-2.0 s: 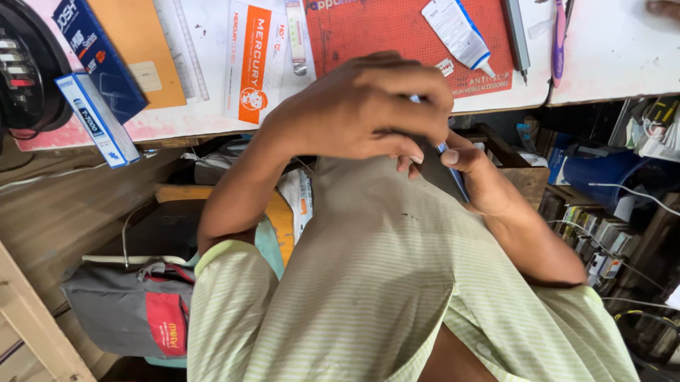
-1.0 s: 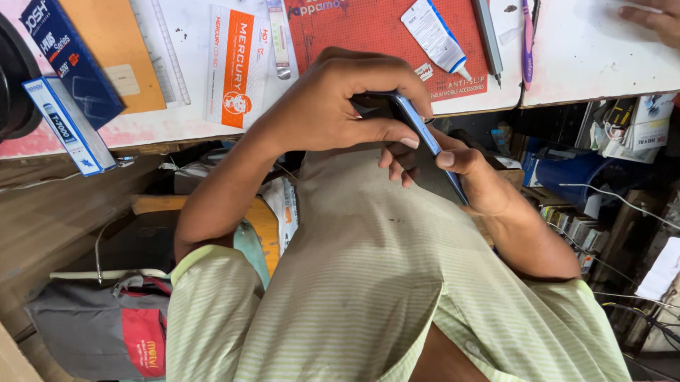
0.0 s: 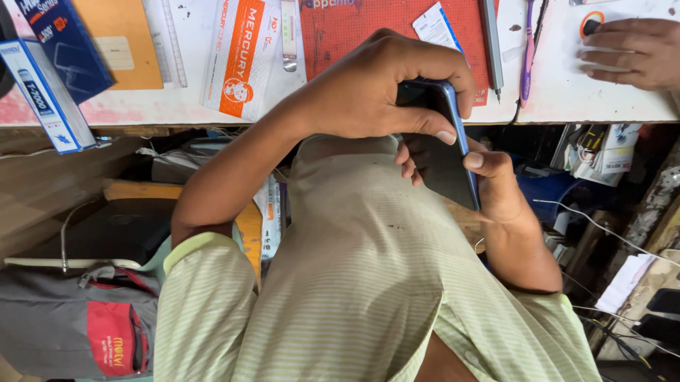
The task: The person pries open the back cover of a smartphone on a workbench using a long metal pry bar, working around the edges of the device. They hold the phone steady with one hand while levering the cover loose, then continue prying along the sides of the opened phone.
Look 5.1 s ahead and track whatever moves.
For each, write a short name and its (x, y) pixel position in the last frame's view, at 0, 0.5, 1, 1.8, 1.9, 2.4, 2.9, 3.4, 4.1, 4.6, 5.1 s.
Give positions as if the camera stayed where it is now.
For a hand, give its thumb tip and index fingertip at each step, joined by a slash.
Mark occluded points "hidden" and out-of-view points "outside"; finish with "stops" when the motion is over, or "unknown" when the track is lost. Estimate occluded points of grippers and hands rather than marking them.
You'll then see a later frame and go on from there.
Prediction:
blue smartphone with open back: (439, 146) (443, 151) (442, 153) (444, 155) (445, 156) (448, 157) (449, 156) (452, 152) (454, 151) (456, 150) (467, 115)
left hand: (450, 132)/(454, 111) (454, 144)/(461, 116) (453, 143)/(461, 119) (455, 144)/(464, 121) (457, 145)/(465, 121) (460, 150)/(471, 125) (464, 152)/(476, 123) (456, 140)/(476, 99) (449, 111)/(465, 85) (458, 97)/(471, 86) (331, 28)/(354, 32)
right hand: (466, 159)/(407, 145) (472, 164)/(411, 148) (470, 164)/(409, 150) (472, 167)/(413, 150) (474, 167)/(413, 151) (477, 169)/(417, 153) (490, 169)/(415, 151) (499, 164)/(419, 142) (519, 155)/(415, 138) (523, 149)/(418, 136) (540, 102)/(428, 123)

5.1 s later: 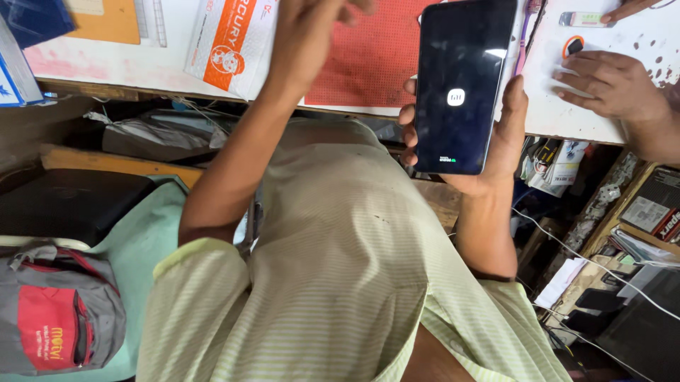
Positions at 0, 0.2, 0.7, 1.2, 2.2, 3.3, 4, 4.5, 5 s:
blue smartphone with open back: (460, 87) (462, 74) (392, 38) (371, 47) (364, 37) (351, 38) stops
long gray electric screwdriver: (506, 17) (506, 17) (506, 17) (506, 17) (506, 17) (506, 17) (483, 45) (512, 35) (547, 71)
left hand: outside outside/(296, 1) (371, 69)/(371, 44) (358, 70)/(343, 26) (361, 84)/(338, 28) (363, 102)/(370, 91) (354, 99)/(352, 98) (372, 94)/(370, 89) (376, 94)/(374, 90)
right hand: (528, 79)/(421, 93) (525, 69)/(424, 81) (379, 82)/(415, 35) (402, 75)/(402, 35) (416, 36)/(419, 26) (375, 104)/(366, 110) (466, 85)/(485, 62) (467, 62)/(474, 37) (460, 80)/(477, 64)

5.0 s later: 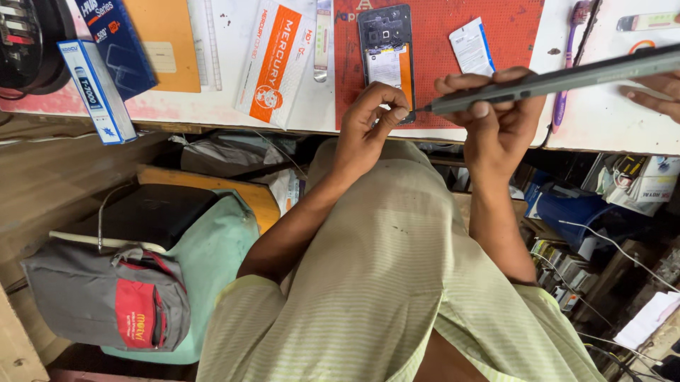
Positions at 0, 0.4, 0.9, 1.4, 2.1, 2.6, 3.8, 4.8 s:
long gray electric screwdriver: (558, 82) (549, 89) (524, 92) (518, 89) (458, 15) (448, 10) (429, 10) (445, 2)
left hand: (405, 110)/(403, 106) (404, 108)/(403, 105) (397, 100)/(395, 96) (389, 96)/(384, 91) (372, 47)/(390, 33) (375, 40)/(394, 27) (329, 68)/(341, 46) (333, 66)/(343, 49)
right hand: (482, 93)/(498, 76) (471, 102)/(490, 87) (457, 100)/(477, 87) (460, 94)/(481, 81) (425, 32)/(439, 12) (423, 29)/(436, 10) (417, 31)/(423, 12) (439, 22)/outside

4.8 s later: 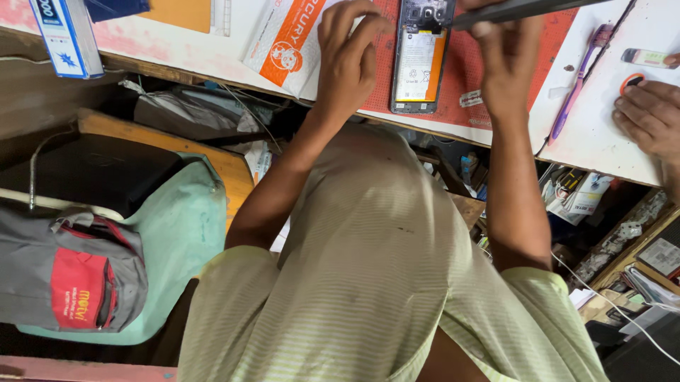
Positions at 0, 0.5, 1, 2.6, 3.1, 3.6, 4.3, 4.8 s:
long gray electric screwdriver: (526, 7) (612, 132) (607, 136) hidden hidden hidden hidden hidden
right hand: (489, 23)/outside (576, 122)/(592, 113) (567, 126)/(583, 116) outside outside outside stops

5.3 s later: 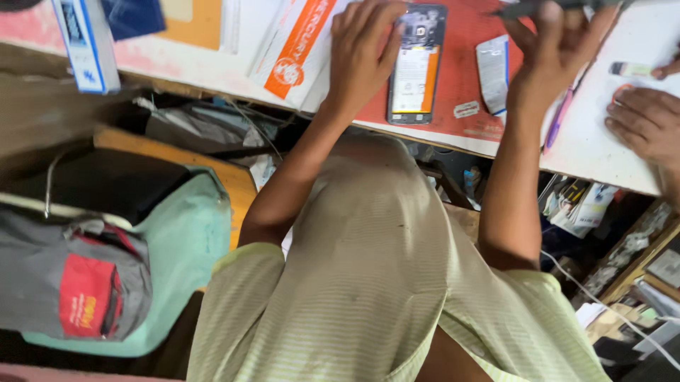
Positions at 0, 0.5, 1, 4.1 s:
long gray electric screwdriver: (552, 5) (606, 150) (593, 126) hidden
right hand: (547, 16)/outside (577, 137)/(603, 133) (546, 114)/(569, 108) (469, 13)/(481, 3)

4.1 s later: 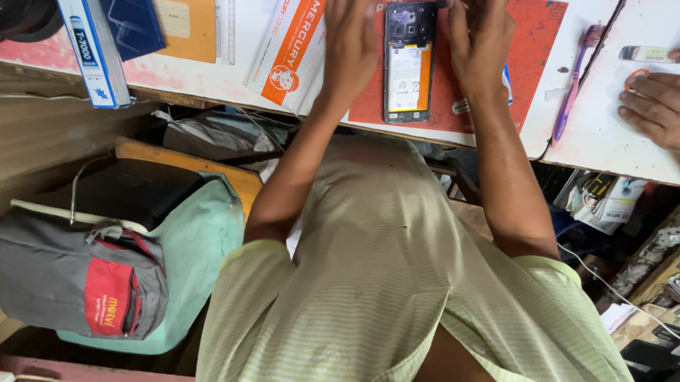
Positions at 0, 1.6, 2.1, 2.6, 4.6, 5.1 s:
long gray electric screwdriver: hidden hidden (624, 129) (611, 115) hidden hidden
left hand: (358, 29)/outside (377, 64)/(379, 52) unknown
right hand: (458, 2)/outside outside (589, 120)/(614, 109) (561, 108)/(589, 96) outside outside

